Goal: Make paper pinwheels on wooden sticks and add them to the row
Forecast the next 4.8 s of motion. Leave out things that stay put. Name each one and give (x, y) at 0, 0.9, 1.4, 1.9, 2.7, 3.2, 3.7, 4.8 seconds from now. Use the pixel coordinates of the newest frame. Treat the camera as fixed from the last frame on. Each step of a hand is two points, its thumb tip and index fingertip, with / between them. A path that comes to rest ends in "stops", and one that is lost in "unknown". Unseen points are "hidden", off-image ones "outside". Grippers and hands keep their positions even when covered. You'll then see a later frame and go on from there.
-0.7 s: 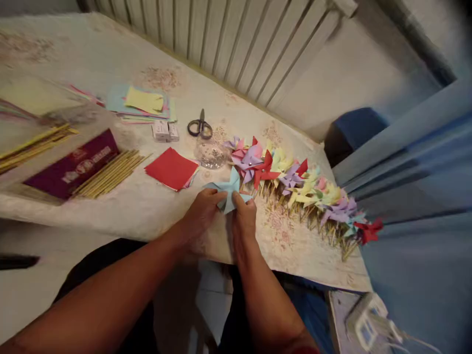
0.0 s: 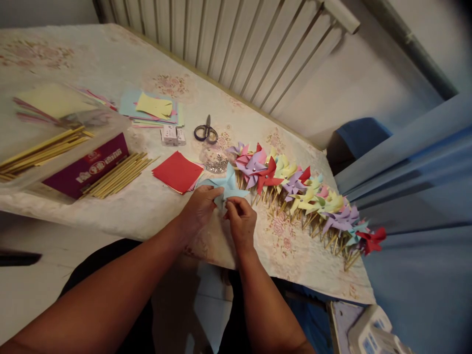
light blue paper pinwheel: (227, 190) (233, 189) (233, 189) (231, 189) (230, 189) (229, 190) (235, 195) (233, 197)
left hand: (227, 190)/(221, 194) (234, 196)/(229, 199) stops
right hand: (227, 203)/(225, 202) (235, 197)/(234, 203) (234, 197)/(233, 204) (233, 197)/(232, 205) (232, 198)/(231, 205) (241, 196)/(243, 197) (232, 203)/(231, 204) (261, 199)/(262, 196)

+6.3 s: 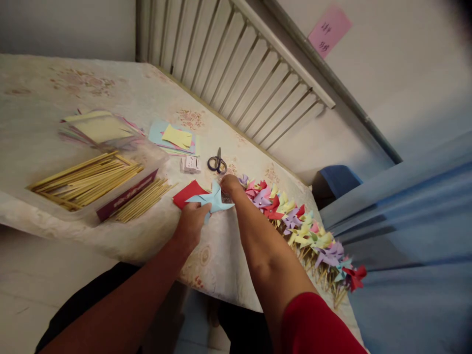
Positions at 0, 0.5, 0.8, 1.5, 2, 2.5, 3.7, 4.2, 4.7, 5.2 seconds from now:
light blue paper pinwheel: (213, 200) (215, 200) (218, 201) (234, 213) (246, 220) hidden (247, 221) (250, 222) (253, 224) (253, 225)
left hand: (214, 205)/(210, 210) (217, 204)/(213, 208) (220, 205)/(215, 210) (235, 216)/(229, 221) (246, 223)/(242, 226) unknown
right hand: (223, 189)/(223, 188) (224, 185)/(223, 182) (241, 178)/(237, 179) (240, 249)/(236, 252) (241, 249)/(235, 249) (238, 248)/(234, 249) (237, 247)/(234, 250) (242, 252)/(237, 254) (255, 234)/(250, 237) (254, 233)/(251, 238)

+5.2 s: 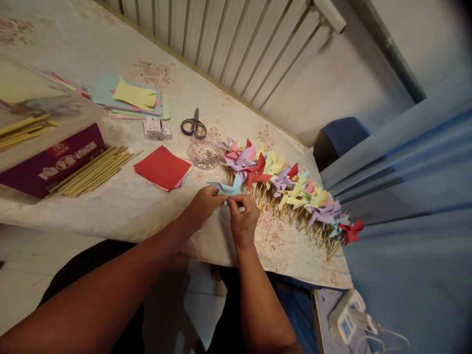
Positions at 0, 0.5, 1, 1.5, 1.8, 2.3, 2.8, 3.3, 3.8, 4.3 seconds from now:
right hand: (232, 198)/(229, 203) (232, 198)/(229, 203) (231, 198)/(229, 203) (232, 198)/(229, 203) (232, 199)/(229, 206) (232, 199)/(229, 206) (229, 198)/(237, 191) (228, 200)/(228, 201) (227, 201)/(227, 200) (228, 202)/(228, 204)

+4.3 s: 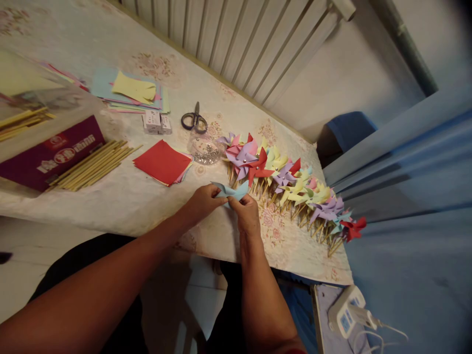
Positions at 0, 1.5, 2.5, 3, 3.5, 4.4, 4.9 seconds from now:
light blue paper pinwheel: (232, 193) (225, 196) (222, 203) (222, 203) (222, 202) (225, 194) (219, 183)
left hand: (228, 199)/(226, 198) (222, 198)/(225, 196) (220, 205)/(221, 204) (221, 206)/(222, 206) (220, 205)/(219, 204) (223, 198)/(224, 196) (219, 184)/(213, 186)
right hand: (228, 197)/(229, 200) (239, 198)/(235, 190) (226, 212)/(226, 208) (226, 210)/(225, 211) (232, 206)/(231, 199) (243, 194)/(243, 190) (236, 200)/(240, 193)

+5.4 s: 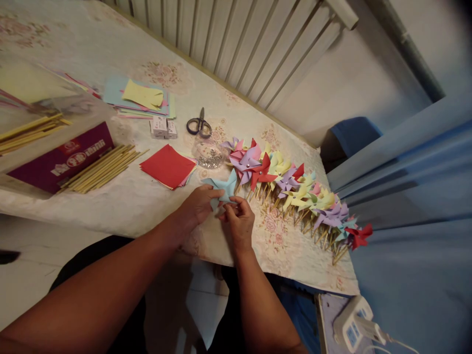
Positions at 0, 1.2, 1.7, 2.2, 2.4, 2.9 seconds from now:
light blue paper pinwheel: (224, 189) (222, 187) (221, 184) (222, 185) (220, 184) (217, 182)
left hand: (230, 190)/(222, 196) (223, 187)/(219, 190) (222, 186)/(218, 187) (223, 187)/(219, 187) (220, 185)/(217, 186) (219, 183)/(213, 185)
right hand: (226, 205)/(228, 200) (221, 209)/(221, 202) (214, 213)/(211, 195) (215, 213)/(212, 196) (217, 213)/(211, 202) (226, 211)/(220, 208)

